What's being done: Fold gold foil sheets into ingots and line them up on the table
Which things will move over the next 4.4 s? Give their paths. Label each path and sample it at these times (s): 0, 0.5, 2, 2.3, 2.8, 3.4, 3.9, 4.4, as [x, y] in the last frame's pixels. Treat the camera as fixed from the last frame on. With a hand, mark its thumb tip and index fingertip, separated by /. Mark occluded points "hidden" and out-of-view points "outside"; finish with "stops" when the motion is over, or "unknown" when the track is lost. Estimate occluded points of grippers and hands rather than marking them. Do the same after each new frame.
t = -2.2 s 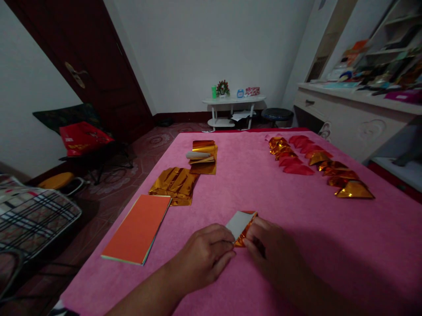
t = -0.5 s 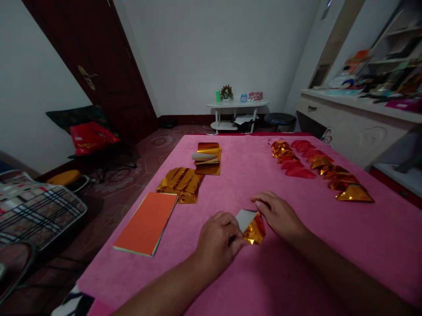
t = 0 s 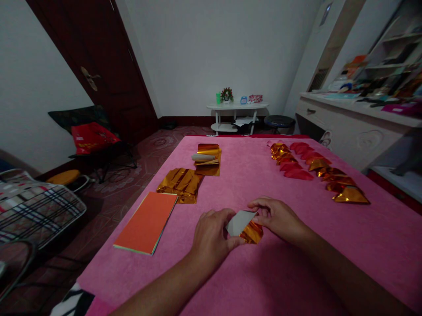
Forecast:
gold foil sheet folded into an ingot: [245, 226] [254, 237] [255, 237] [256, 242] [258, 251] [256, 250] [258, 228] [242, 203]
left hand: [247, 242]/[237, 218] [244, 235]/[237, 230] [246, 237]/[244, 227] [245, 236]/[245, 233] [247, 248]/[248, 247] [242, 261]/[243, 254] [252, 232]/[244, 241] [254, 209]/[253, 213]
right hand: [255, 218]/[249, 208] [269, 232]/[269, 233] [269, 239]/[265, 232] [270, 237]/[267, 239] [278, 249]/[271, 256] [275, 252]/[270, 258] [267, 225]/[265, 230] [251, 207]/[251, 218]

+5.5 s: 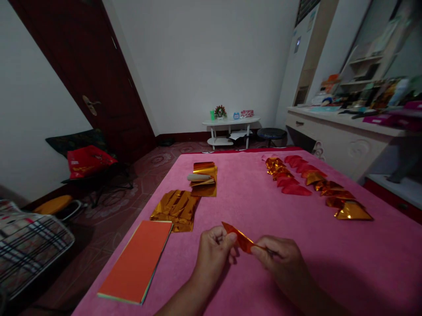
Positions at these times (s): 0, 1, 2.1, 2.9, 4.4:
gold foil sheet folded into an ingot: [240, 239] [248, 250] [246, 237] [247, 240] [298, 208]
left hand: [237, 231]/[235, 246] [242, 242]/[235, 256] [232, 235]/[232, 246] [236, 234]/[234, 250] [233, 232]/[234, 261]
right hand: [251, 244]/[260, 261] [251, 243]/[254, 260] [259, 232]/[262, 241] [256, 232]/[264, 250] [311, 204]/[305, 202]

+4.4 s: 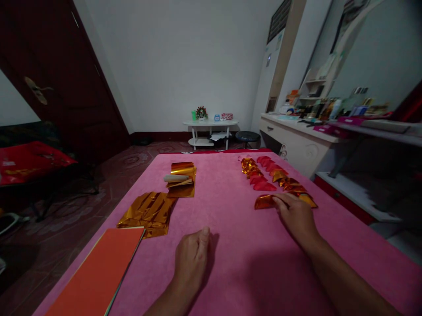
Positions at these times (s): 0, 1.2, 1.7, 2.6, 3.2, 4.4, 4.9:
gold foil sheet folded into an ingot: [265, 202] [273, 194] stops
gold foil sheet with white back: hidden hidden [150, 214] [227, 238] [224, 240] [229, 222] [227, 220]
left hand: [207, 230]/[208, 258] [182, 218]/[191, 238] [200, 237]/[195, 260] [209, 245]/[213, 257] [203, 249]/[222, 239] [219, 223]/[211, 227] [219, 229]/[210, 215]
right hand: [274, 198]/[270, 196] [184, 208]/[185, 213] [170, 209]/[166, 213] [232, 224]/[225, 220] [246, 226]/[225, 223] [239, 222]/[239, 226] [232, 220]/[234, 212]

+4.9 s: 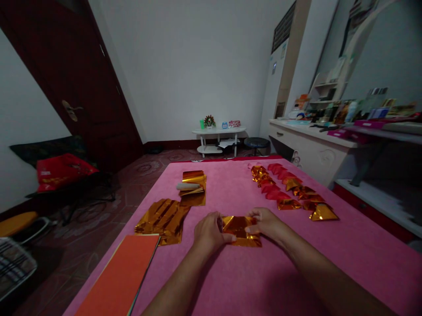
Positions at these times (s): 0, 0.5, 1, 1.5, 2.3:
gold foil sheet with white back: [240, 231] [223, 216] [227, 221] [227, 223] [228, 229]
left hand: [232, 239]/[223, 225] [218, 210]/[213, 214] [223, 214]/[221, 213] [212, 209]/[214, 223] [222, 226]/[223, 225]
right hand: [245, 231]/[246, 222] [233, 208]/[236, 217] [236, 209]/[235, 213] [235, 211]/[235, 216] [239, 220]/[240, 218]

